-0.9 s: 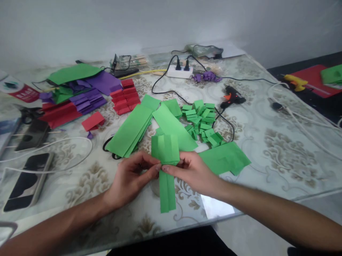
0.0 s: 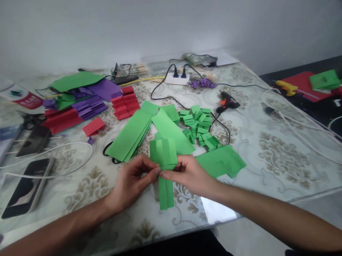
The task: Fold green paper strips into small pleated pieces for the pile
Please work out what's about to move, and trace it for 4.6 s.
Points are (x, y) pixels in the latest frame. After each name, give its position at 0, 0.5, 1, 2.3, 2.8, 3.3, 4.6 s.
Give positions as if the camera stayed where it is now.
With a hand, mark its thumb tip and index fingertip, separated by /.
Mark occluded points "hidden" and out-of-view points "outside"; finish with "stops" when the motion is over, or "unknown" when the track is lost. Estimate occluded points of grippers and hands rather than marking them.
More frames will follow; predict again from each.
creased green paper strip: (165, 169) (162, 167) (161, 167) (162, 167) (165, 169) (165, 166) (160, 161)
left hand: (160, 170)/(156, 171) (157, 165)/(149, 161) (158, 167)/(152, 152) (159, 165)/(155, 171) (157, 164)/(153, 175) (159, 166)/(158, 173) (158, 163)/(157, 173)

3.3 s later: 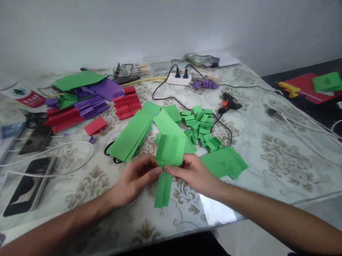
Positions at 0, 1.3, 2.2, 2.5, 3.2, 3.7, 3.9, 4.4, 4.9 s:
creased green paper strip: (167, 166) (162, 161) (177, 149) (176, 150) (173, 154) (171, 159) (170, 161) (168, 162) (166, 164)
left hand: (161, 166)/(159, 173) (160, 163)/(158, 173) (156, 160)/(155, 154) (155, 160)/(155, 155) (156, 162)/(160, 154) (158, 164)/(162, 159) (159, 166)/(162, 161) (161, 159)/(160, 161) (164, 159)/(159, 170)
right hand: (161, 168)/(168, 172) (164, 162)/(168, 162) (175, 151)/(175, 162) (176, 148)/(176, 143) (173, 154)/(176, 149) (168, 161)/(168, 153) (167, 164)/(168, 155) (168, 162)/(170, 156) (165, 164)/(170, 156)

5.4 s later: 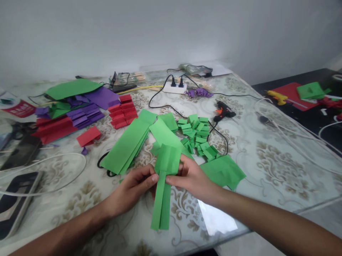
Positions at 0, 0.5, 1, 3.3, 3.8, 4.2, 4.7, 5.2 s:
creased green paper strip: (164, 181) (165, 179) (165, 180) (156, 175) (156, 174) (155, 175) (158, 182) (163, 190)
right hand: (162, 180)/(167, 166) (161, 181)/(166, 168) (161, 184)/(164, 166) (164, 180)/(162, 183) (164, 182)/(161, 181) (162, 185)/(158, 181) (170, 177)/(165, 154) (165, 183)/(178, 167)

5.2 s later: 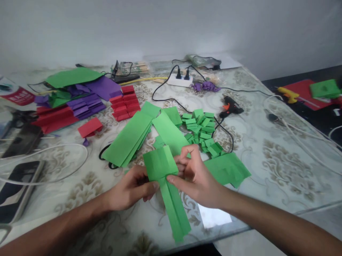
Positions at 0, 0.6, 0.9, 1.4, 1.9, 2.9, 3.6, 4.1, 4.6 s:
creased green paper strip: (166, 185) (166, 188) (167, 189) (170, 190) (172, 189) (168, 192) (168, 192) (170, 197) (170, 198)
left hand: (161, 184)/(151, 197) (162, 176)/(156, 186) (163, 177)/(159, 187) (162, 182)/(159, 190) (150, 191)/(153, 187) (157, 191)/(164, 188) (157, 195)/(162, 190) (159, 189)/(159, 191) (159, 190)/(159, 195)
right hand: (169, 178)/(182, 163) (166, 184)/(162, 183) (167, 181)/(163, 182) (165, 182)/(165, 180) (165, 182)/(166, 183) (168, 187)/(165, 185) (168, 191)/(164, 187) (170, 190)/(166, 188) (165, 191)/(166, 189)

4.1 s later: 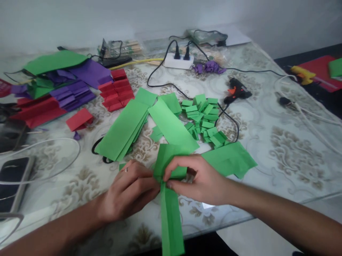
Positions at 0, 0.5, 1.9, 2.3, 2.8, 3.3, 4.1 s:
left hand: (157, 184)/(157, 185) (156, 185)/(156, 191) (155, 196)/(168, 194) (153, 191)/(163, 188) (151, 188)/(160, 184) (157, 190)/(160, 183) (155, 190)/(159, 183)
right hand: (168, 184)/(164, 183) (163, 186)/(164, 184) (168, 186)/(163, 177) (166, 189)/(165, 187) (165, 181)/(165, 176) (166, 186)/(164, 177) (170, 187)/(164, 179)

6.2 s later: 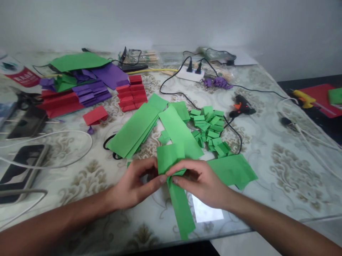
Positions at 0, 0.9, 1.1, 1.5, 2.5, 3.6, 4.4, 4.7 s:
creased green paper strip: (175, 186) (175, 185) (176, 182) (175, 181) (169, 173) (169, 160) (166, 160) (165, 161)
right hand: (172, 178)/(167, 176) (171, 182)/(180, 159) (172, 179)/(178, 157) (169, 174)/(176, 160) (179, 178)/(180, 162) (178, 165)/(173, 164) (176, 166)/(173, 168) (175, 166)/(173, 169)

